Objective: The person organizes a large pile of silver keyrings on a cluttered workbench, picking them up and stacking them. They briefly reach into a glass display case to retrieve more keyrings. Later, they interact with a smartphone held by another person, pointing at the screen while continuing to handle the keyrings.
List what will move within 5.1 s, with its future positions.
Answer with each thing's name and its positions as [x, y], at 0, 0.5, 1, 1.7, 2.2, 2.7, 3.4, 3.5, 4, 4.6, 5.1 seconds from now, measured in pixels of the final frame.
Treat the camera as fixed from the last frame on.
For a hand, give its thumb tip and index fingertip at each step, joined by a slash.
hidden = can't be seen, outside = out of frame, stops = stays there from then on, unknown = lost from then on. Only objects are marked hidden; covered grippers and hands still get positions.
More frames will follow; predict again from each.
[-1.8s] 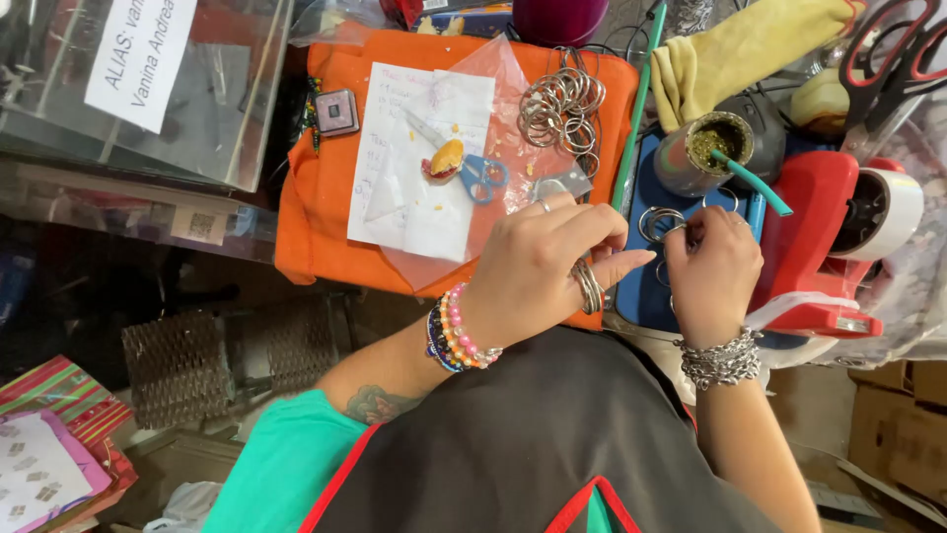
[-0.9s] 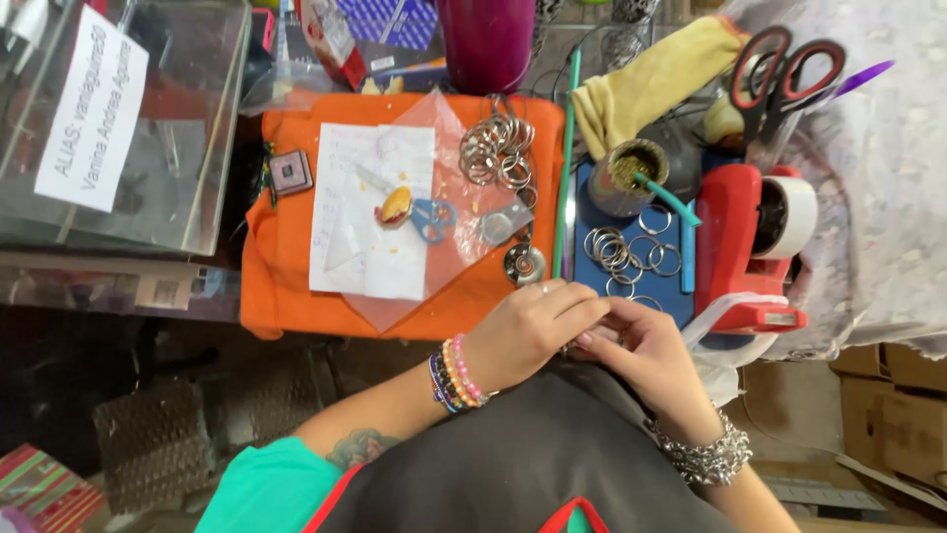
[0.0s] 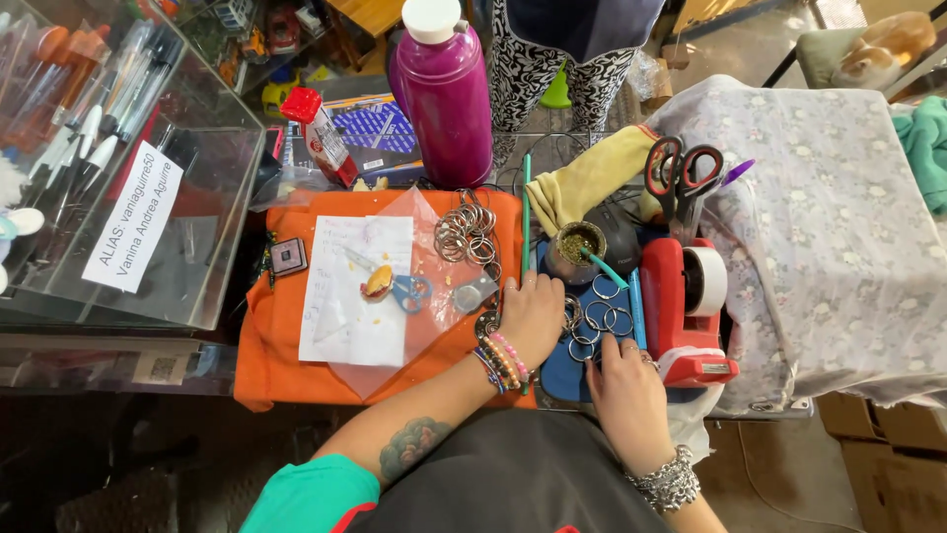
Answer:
stack of silver keyrings: hidden hidden hidden [555, 389] [553, 400] [548, 408] [548, 393] [551, 389] [552, 363] [544, 363] [500, 357]
left hand: [558, 307]/[553, 299] [565, 323]/[549, 313] [563, 304]/[569, 302] [575, 355]/[554, 367] [591, 388]/[557, 377] [591, 404]/[567, 390] [576, 375]/[567, 374] [577, 374]/[569, 367] [559, 346]/[559, 347] [547, 349]/[545, 345] [509, 346]/[509, 340]
right hand: [590, 361]/[605, 357] [591, 364]/[602, 350] [593, 360]/[609, 332] [570, 403]/[578, 399] [564, 418]/[578, 419] [547, 446]/[582, 370] [564, 403]/[556, 375] [565, 397]/[556, 365] [565, 369]/[557, 348] [559, 372]/[553, 356] [536, 371]/[526, 365]

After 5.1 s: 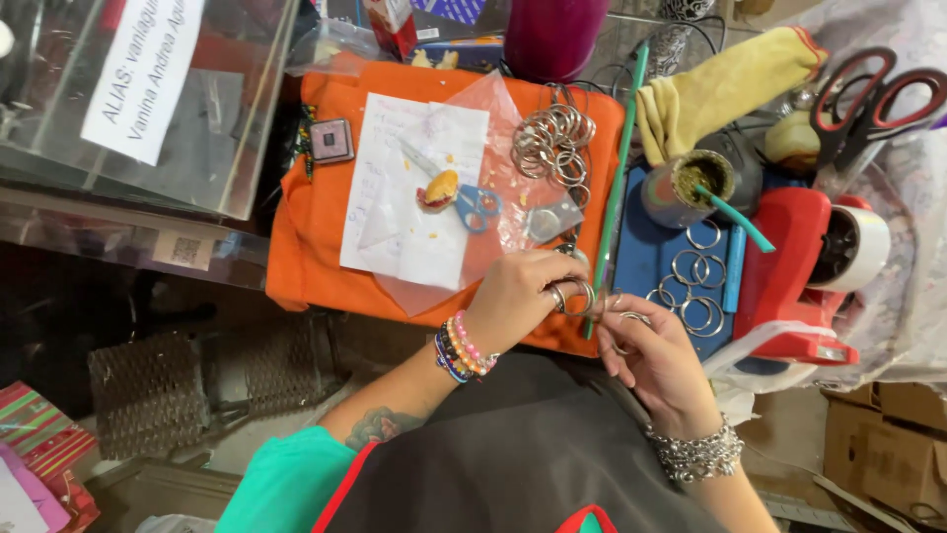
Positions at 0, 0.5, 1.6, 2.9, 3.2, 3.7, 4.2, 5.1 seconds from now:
stack of silver keyrings: [574, 296] [462, 293] [593, 351] hidden hidden hidden hidden [614, 319]
small bunch of silver keyrings: [691, 290] [691, 290] [691, 290] [691, 290] [691, 290] [676, 272] [668, 283] [698, 312]
left hand: [586, 285]/[589, 279] [497, 251]/[464, 279] [640, 321]/[653, 326] [656, 307]/[645, 311] [643, 286]/[674, 282] [633, 294]/[646, 299] [638, 275]/[642, 281] [663, 306]/[673, 289]
right hand: [609, 316]/[596, 306] [561, 175]/[571, 172] [658, 351]/[614, 306] [710, 317]/[713, 304] [701, 298]/[706, 293] [687, 288]/[689, 271] [681, 294]/[677, 274] [688, 300]/[715, 311]

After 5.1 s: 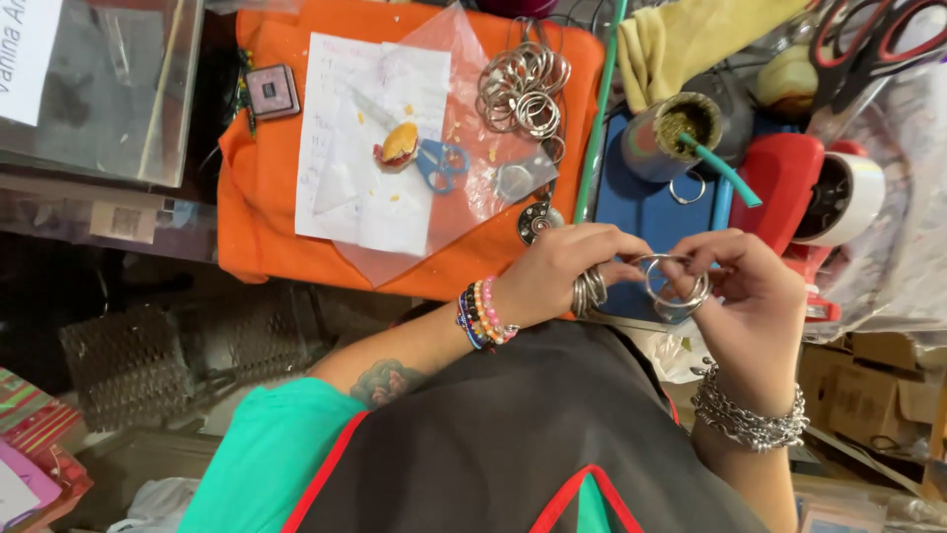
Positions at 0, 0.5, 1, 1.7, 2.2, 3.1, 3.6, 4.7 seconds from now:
stack of silver keyrings: [589, 290] [592, 298] [590, 267] [522, 270] [433, 252] [566, 307] [581, 339] [582, 295]
small bunch of silver keyrings: [675, 284] [654, 250] [695, 251] [584, 257] [476, 95] [655, 368] [677, 363] hidden
left hand: [639, 276]/[650, 258] [643, 281]/[657, 266] [641, 254]/[621, 238] [568, 233]/[570, 226] [471, 206]/[469, 205] [621, 287]/[613, 279] [617, 320]/[655, 325] [612, 271]/[617, 264]
right hand: [666, 268]/[693, 280] [649, 270]/[664, 275] [662, 281]/[699, 293] [576, 265]/[582, 269] [530, 124]/[543, 122] [607, 332]/[615, 320] [598, 356]/[632, 324] [652, 288]/[655, 289]

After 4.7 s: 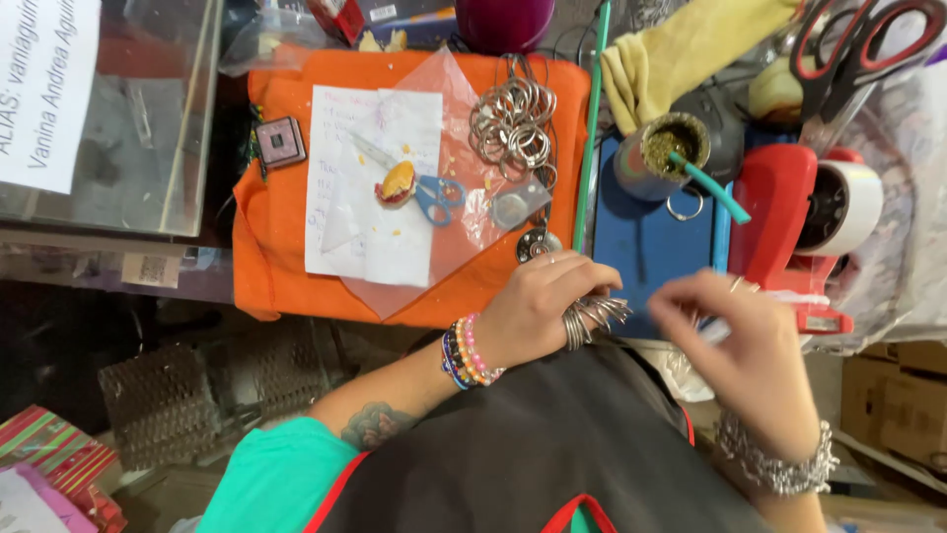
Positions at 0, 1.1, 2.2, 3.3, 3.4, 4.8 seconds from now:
stack of silver keyrings: [583, 321] [573, 331] hidden [571, 420] [570, 421] [550, 372]
left hand: [611, 296]/[615, 289] [626, 320]/[628, 300] [607, 353]/[615, 351] [641, 413]/[646, 416] [637, 413]/[636, 414] [603, 342]/[615, 344]
right hand: [654, 311]/[657, 311] [647, 329]/[642, 334] [709, 381]/[701, 378] [684, 384]/[665, 391] [678, 384]/[660, 390] [666, 226]/[676, 230]

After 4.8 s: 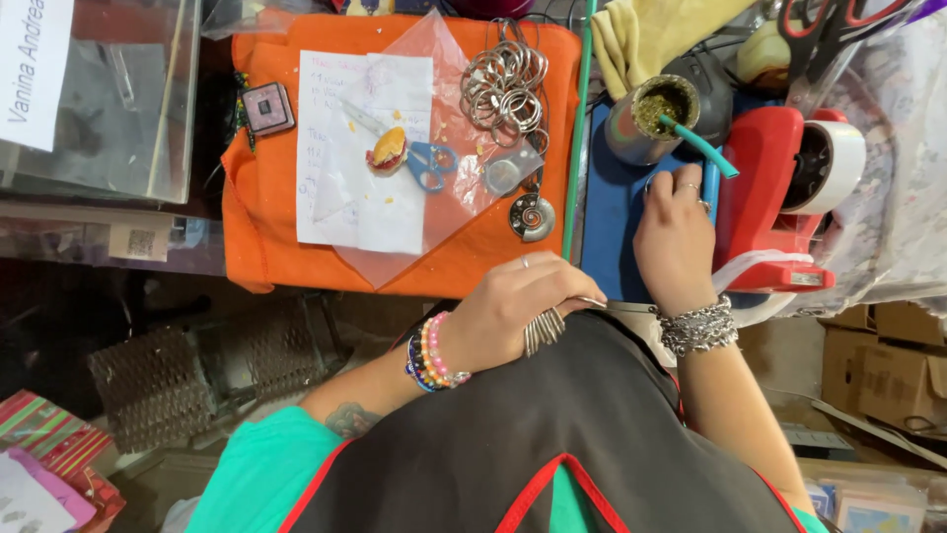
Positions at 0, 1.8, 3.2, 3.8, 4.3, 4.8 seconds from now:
stack of silver keyrings: [543, 329] [249, 346] [340, 317] [510, 324] [553, 335] [471, 287]
left hand: [594, 298]/[606, 299] [255, 300]/[253, 305] [369, 280]/[371, 272] [549, 299]/[557, 297] [597, 295]/[600, 311] [495, 259]/[481, 261]
right hand: [655, 194]/[665, 197] [373, 146]/[368, 143] outside [585, 300]/[579, 306] [644, 288]/[628, 304] [562, 225]/[564, 224]

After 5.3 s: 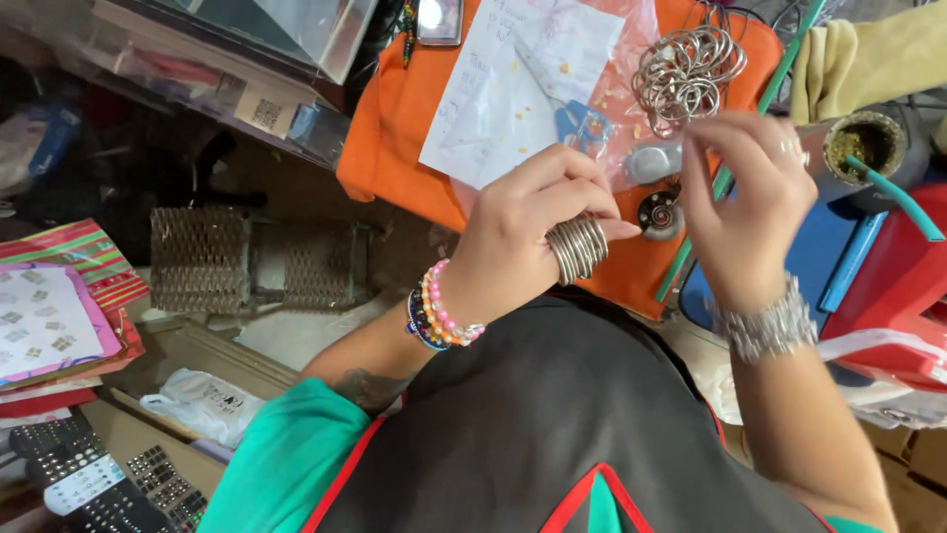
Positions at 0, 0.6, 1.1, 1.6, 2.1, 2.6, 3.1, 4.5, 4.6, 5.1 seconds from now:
stack of silver keyrings: [579, 249] [640, 312] [651, 323] [664, 315] [647, 281] [619, 262] [605, 248] [657, 295] [668, 299] [661, 325]
left hand: [636, 226]/[612, 219] [703, 304]/[689, 305] [721, 335]/[713, 318] [734, 316]/[719, 292] [708, 279]/[705, 255] [677, 252]/[676, 238] [638, 205]/[655, 216] [737, 311]/[718, 298] [742, 307]/[728, 311] [741, 321]/[729, 329]
right hand: [693, 134]/[684, 134] [689, 365]/[667, 287] [647, 386]/[683, 295] [661, 369]/[709, 298] [657, 323]/[750, 265] [643, 333]/[754, 257] [671, 274]/[694, 264] [659, 333]/[705, 252] [672, 350]/[703, 253] [667, 350]/[699, 268]

